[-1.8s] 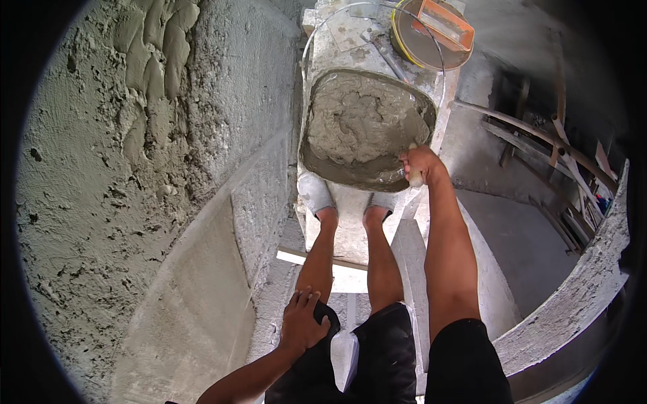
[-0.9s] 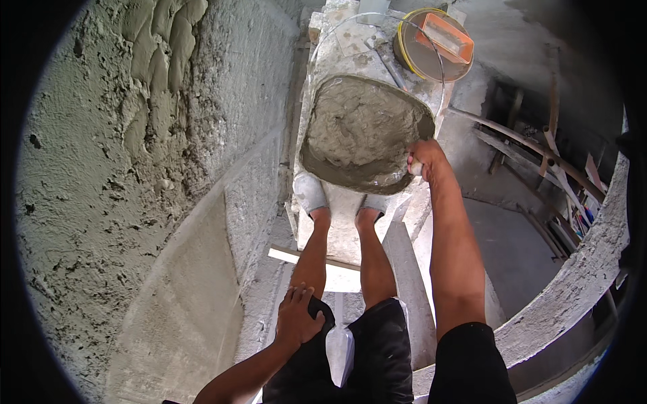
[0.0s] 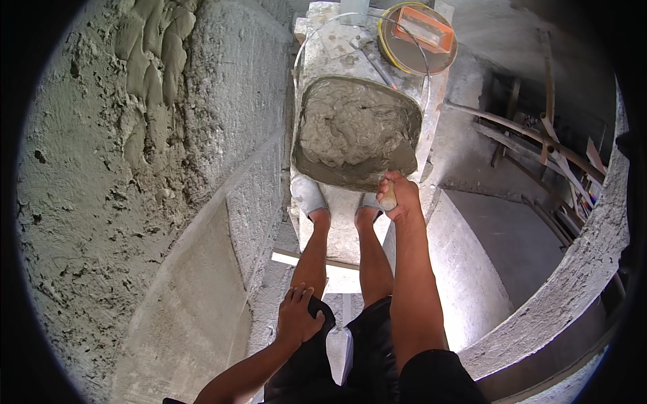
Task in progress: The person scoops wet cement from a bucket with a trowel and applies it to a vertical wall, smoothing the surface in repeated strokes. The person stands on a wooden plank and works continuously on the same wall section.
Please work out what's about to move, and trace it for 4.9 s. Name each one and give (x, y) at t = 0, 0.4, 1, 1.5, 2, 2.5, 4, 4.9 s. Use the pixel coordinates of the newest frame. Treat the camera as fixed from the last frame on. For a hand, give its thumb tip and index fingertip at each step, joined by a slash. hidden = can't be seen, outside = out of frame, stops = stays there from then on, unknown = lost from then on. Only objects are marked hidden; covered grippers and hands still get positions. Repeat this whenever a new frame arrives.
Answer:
wooden-handled trowel: (395, 174) (388, 151) (377, 149) (347, 131) (349, 149) (360, 142) (373, 140) (356, 167)
right hand: (387, 171)/(385, 174) (381, 141)/(386, 144) (370, 139)/(373, 140) (336, 146)/(344, 142) (337, 166)/(348, 163) (347, 159)/(356, 152) (361, 150)/(366, 152) (347, 175)/(360, 175)

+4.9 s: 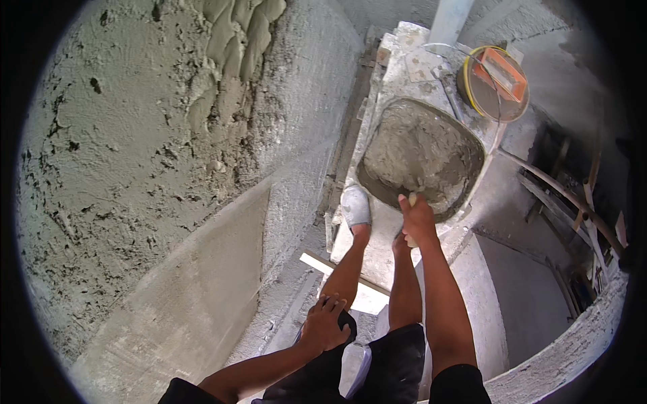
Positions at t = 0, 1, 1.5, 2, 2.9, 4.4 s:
wooden-handled trowel: (411, 192) (425, 194) (442, 190) (425, 187) (415, 180) (277, 196)
left hand: (348, 328)/(342, 302) (349, 325)/(344, 299) (350, 326)/(344, 300) (348, 328)/(342, 302) (357, 330)/(351, 304) (328, 342)/(320, 325)
right hand: (402, 197)/(413, 201) (417, 201)/(428, 198) (440, 193)/(443, 206) (418, 197)/(429, 198) (414, 182)/(419, 187) (268, 207)/(276, 204)

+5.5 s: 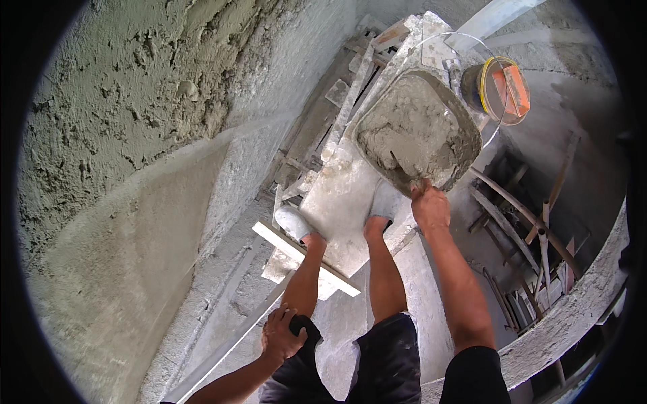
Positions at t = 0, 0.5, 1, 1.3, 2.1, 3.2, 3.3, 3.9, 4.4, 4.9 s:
wooden-handled trowel: (421, 177) (448, 176) (414, 178) (417, 185) (188, 158) (212, 155) (208, 156) (184, 188) (191, 169) (201, 204)
right hand: (413, 186)/(420, 183) (445, 181)/(452, 183) (415, 186)/(423, 177) (411, 196)/(414, 201) (170, 186)/(180, 181) (199, 164)/(206, 165) (194, 168)/(202, 169) (173, 203)/(181, 208) (186, 195)/(195, 191) (200, 209)/(197, 221)

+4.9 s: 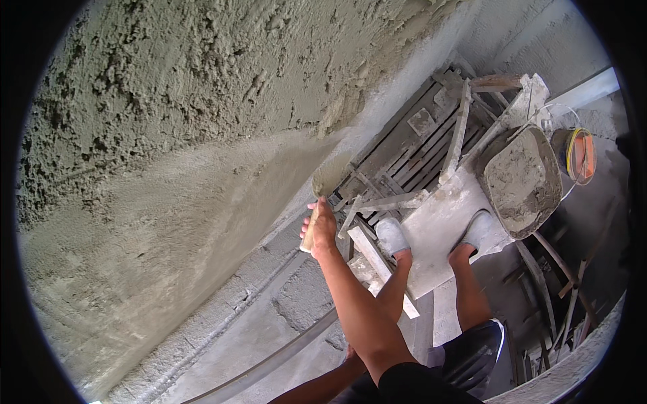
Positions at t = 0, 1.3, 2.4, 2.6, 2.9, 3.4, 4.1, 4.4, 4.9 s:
wooden-handled trowel: (322, 192) (298, 200) (326, 137) (342, 154) (409, 158) (368, 147) (329, 119) (401, 191) (521, 189)
left hand: (390, 348)/(382, 331) (381, 346)/(376, 332) (380, 346)/(373, 331) (381, 344)/(372, 330) (379, 340)/(369, 325) (387, 338)/(379, 319) (384, 336)/(375, 324) (390, 338)/(382, 318) (396, 340)/(390, 321)
right hand: (322, 197)/(310, 209) (304, 206)/(302, 224) (305, 148)/(310, 154) (326, 175)/(329, 181) (375, 149)/(382, 153) (366, 154)/(354, 162) (327, 121)/(310, 145) (404, 208)/(395, 221) (513, 197)/(517, 196)

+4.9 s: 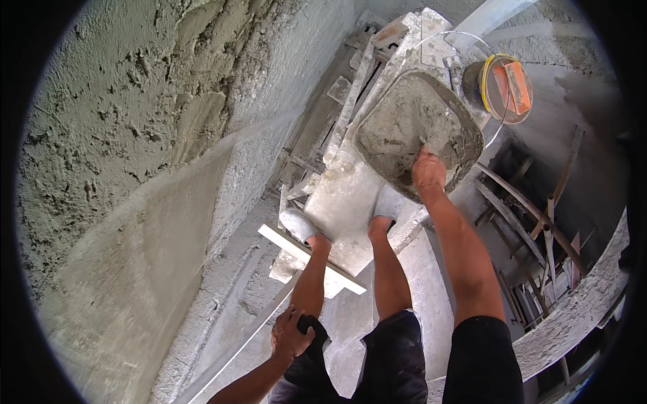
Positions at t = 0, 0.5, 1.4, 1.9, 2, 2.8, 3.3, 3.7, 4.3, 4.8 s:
wooden-handled trowel: (429, 145) (420, 176) (414, 179) (312, 138) (270, 121) (419, 135) (401, 164) (419, 164) (412, 185) (362, 163)
left hand: (312, 330)/(303, 312) (316, 330)/(306, 312) (315, 328)/(304, 307) (301, 324)/(291, 304) (298, 323)/(288, 303) (308, 328)/(299, 309) (313, 328)/(304, 308) (312, 327)/(302, 307) (303, 325)/(295, 303) (302, 325)/(295, 304)
right hand: (419, 156)/(427, 153) (418, 182)/(424, 181) (416, 191)/(422, 194) (285, 147)/(294, 145) (246, 133)/(256, 133) (417, 148)/(424, 144) (407, 172)/(414, 176) (417, 170)/(425, 172) (422, 198)/(426, 199) (353, 181)/(350, 182)

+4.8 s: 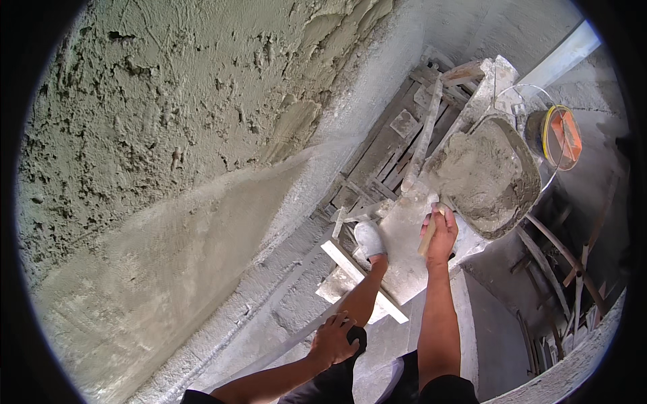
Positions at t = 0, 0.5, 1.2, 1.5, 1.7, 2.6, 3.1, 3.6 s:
wooden-handled trowel: (446, 194) (351, 154) (504, 179) (480, 207) (473, 209) (485, 217) (382, 182) (375, 199)
left hand: (357, 342)/(352, 321) (344, 338)/(340, 317) (365, 349)/(362, 331) (369, 348)/(364, 330) (371, 349)/(366, 330) (359, 345)/(354, 326) (344, 338)/(341, 317) (353, 344)/(350, 324)
right hand: (436, 209)/(432, 210) (336, 161)/(340, 161) (502, 192)/(507, 191) (482, 218)/(487, 215) (478, 219)/(482, 221) (484, 230)/(484, 232) (367, 194)/(371, 192) (355, 220)/(359, 221)

